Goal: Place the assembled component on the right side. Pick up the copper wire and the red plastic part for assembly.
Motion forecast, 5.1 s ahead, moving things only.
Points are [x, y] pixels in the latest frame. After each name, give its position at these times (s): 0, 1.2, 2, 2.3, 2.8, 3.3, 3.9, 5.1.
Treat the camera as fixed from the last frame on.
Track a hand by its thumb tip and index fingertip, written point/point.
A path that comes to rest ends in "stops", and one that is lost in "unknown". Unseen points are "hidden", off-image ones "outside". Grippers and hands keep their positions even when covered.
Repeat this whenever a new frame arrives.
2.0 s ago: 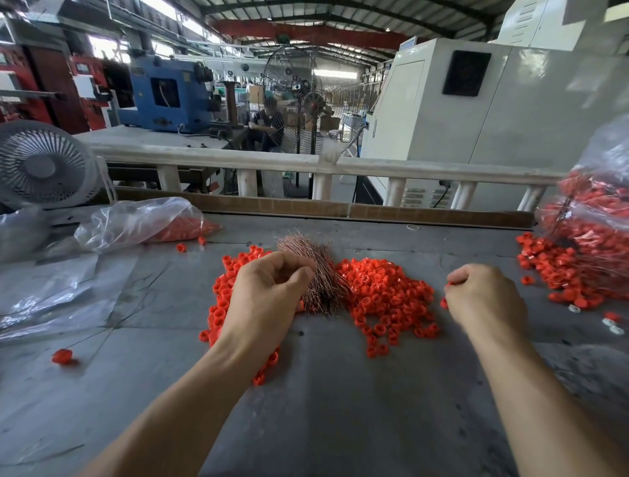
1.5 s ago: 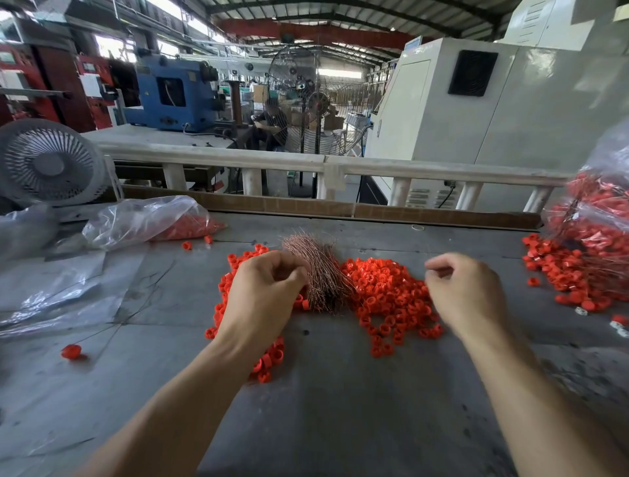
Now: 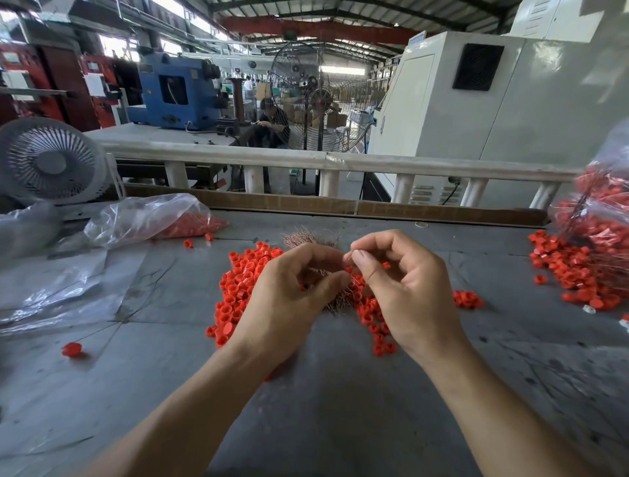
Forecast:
thin copper wire: [347, 262] [326, 270] [331, 282] [327, 279] [329, 274] [329, 263] [334, 263] [339, 260]
left hand: [345, 275]/[347, 261] [313, 246]/[303, 260] [336, 270]/[324, 287] [331, 260]/[313, 278] [326, 252]/[308, 276] [307, 258]/[309, 270] [296, 295]/[284, 286] [327, 271]/[329, 258]
right hand: [356, 252]/[355, 250] [337, 284]/[338, 288] [321, 286]/[321, 290] [327, 285]/[329, 292] [330, 279]/[333, 290] [339, 270]/[343, 281] [337, 264]/[340, 273] [348, 257]/[346, 266]

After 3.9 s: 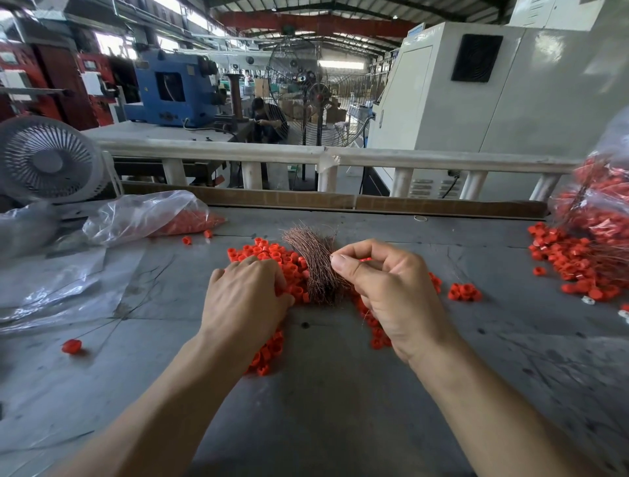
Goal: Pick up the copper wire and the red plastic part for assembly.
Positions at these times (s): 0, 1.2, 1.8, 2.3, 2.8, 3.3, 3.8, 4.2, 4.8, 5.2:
left hand: [294, 290]/[283, 281] [324, 265]/[326, 252] [327, 263]/[332, 242] [328, 260]/[332, 241] [324, 264]/[329, 246] [326, 266]/[331, 247] [324, 259]/[329, 250] [322, 264]/[334, 249] [319, 255]/[330, 243] [316, 253]/[327, 244]
right hand: [334, 258]/[336, 267] [344, 250]/[343, 260] [340, 253]/[338, 262] [341, 253]/[338, 261] [338, 254]/[338, 264] [338, 257]/[340, 270] [340, 256]/[340, 267] [348, 256]/[341, 268] [344, 253]/[341, 266] [342, 268]/[334, 265]

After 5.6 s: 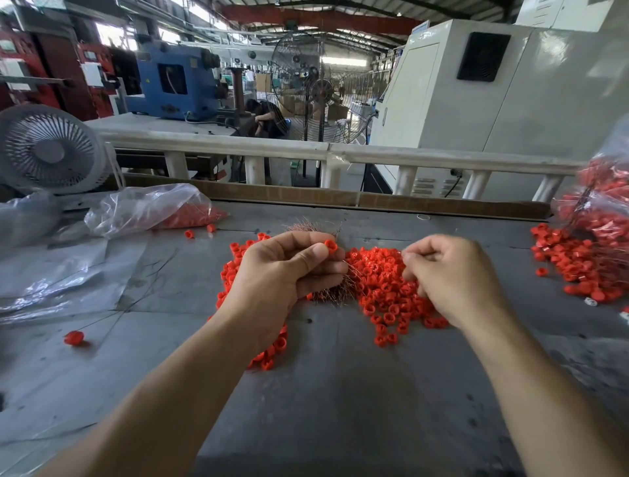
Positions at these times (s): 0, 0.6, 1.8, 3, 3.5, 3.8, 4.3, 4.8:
thin copper wire: [369, 255] [349, 257] [348, 261] hidden hidden hidden hidden hidden
red plastic cap: [330, 246] [331, 248] [341, 255] stops
red plastic insert: hidden [402, 327] [353, 252] [344, 254] [342, 250] [345, 252] [348, 254] [343, 252]
left hand: [320, 250]/[330, 245] [321, 252]/[330, 249] [335, 258]/[341, 253] [337, 257]/[343, 253] [332, 253]/[343, 251] [332, 252]/[344, 255] [333, 252]/[346, 261] [334, 246]/[348, 256]
right hand: [408, 256]/[401, 262] [392, 327]/[395, 317] [349, 259]/[357, 252] [347, 261]/[343, 254] [344, 257]/[340, 246] [341, 259]/[341, 249] [349, 262]/[346, 251] [340, 257]/[344, 248]

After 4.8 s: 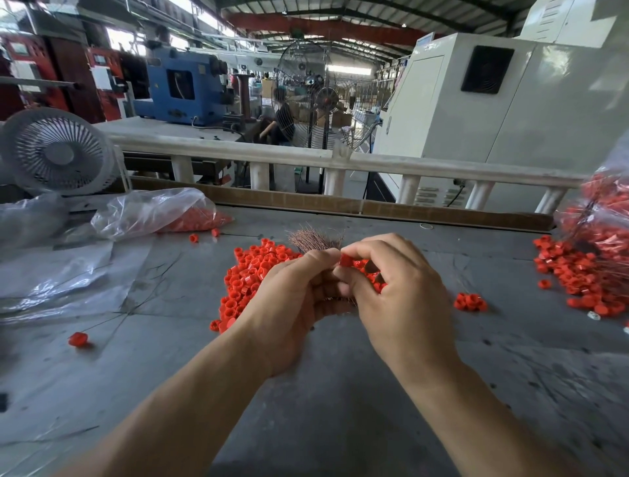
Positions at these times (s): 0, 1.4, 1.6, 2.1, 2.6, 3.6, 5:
red plastic cap: [346, 261] [353, 261] [353, 262] [353, 262] [348, 256] [343, 253] [333, 257]
red plastic insert: [347, 261] [354, 261] [354, 262] [355, 263] [349, 256] [344, 252] [334, 256]
left hand: [338, 255]/[352, 264] [345, 263]/[358, 269] [347, 264]/[361, 270] [346, 263]/[345, 261] [343, 262]/[349, 248] [343, 264]/[349, 252] [344, 263]/[326, 268]
right hand: [344, 266]/[348, 257] [352, 266]/[355, 260] [355, 267]/[356, 262] [353, 269]/[350, 257] [354, 263]/[347, 240] [355, 256]/[352, 258] [341, 262]/[338, 264]

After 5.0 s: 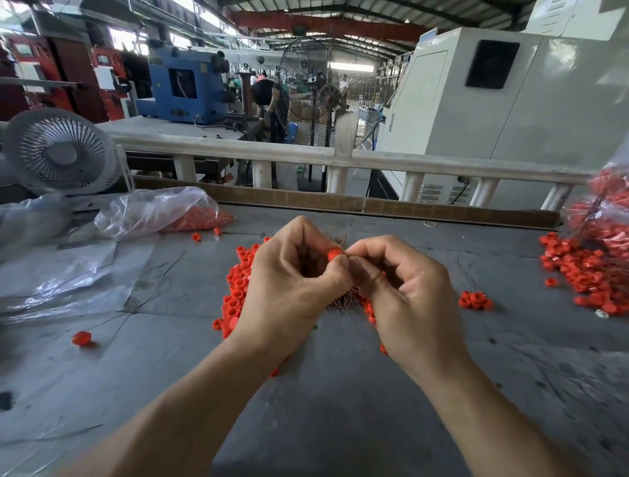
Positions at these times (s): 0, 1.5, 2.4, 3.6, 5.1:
thin copper wire: [348, 258] [368, 246] [363, 253] [350, 245] [400, 231]
red plastic cap: [335, 255] hidden [359, 261] [352, 246] [401, 253]
red plastic insert: [336, 254] hidden [360, 261] [353, 246] [401, 253]
left hand: [346, 261]/[329, 266] [342, 269]/[366, 259] [349, 279]/[360, 254] [347, 246]/[357, 251] [339, 268]/[350, 275]
right hand: [343, 260]/[340, 262] [371, 242]/[338, 280] [369, 240]/[338, 291] [351, 255]/[351, 244] [399, 255]/[389, 239]

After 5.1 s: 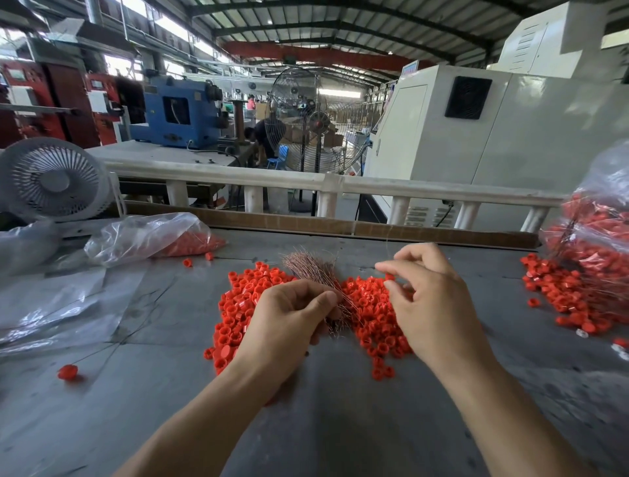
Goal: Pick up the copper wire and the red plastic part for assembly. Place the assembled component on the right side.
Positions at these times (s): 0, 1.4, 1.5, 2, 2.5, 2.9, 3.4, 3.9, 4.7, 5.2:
red plastic cap: hidden hidden hidden hidden [295, 314] [310, 305] [319, 317] [308, 316] [315, 310] [326, 280]
thin copper wire: hidden hidden hidden hidden hidden hidden [336, 315] [334, 306] [331, 299] [332, 280]
left hand: [330, 295]/[341, 301] [294, 302]/[300, 305] [295, 306]/[299, 307] [304, 317]/[303, 305] [300, 307]/[300, 310] [317, 308]/[321, 292] [332, 319]/[337, 310] [327, 307]/[330, 300] [331, 315]/[335, 310] [327, 285]/[330, 279]
right hand: [387, 281]/[378, 265] [357, 300]/[365, 306] [357, 299]/[365, 306] [352, 324]/[361, 329] [318, 329]/[343, 326] [332, 326]/[342, 320] [333, 319]/[336, 315] [326, 308]/[331, 287] [333, 294]/[331, 296] [336, 281]/[334, 279]

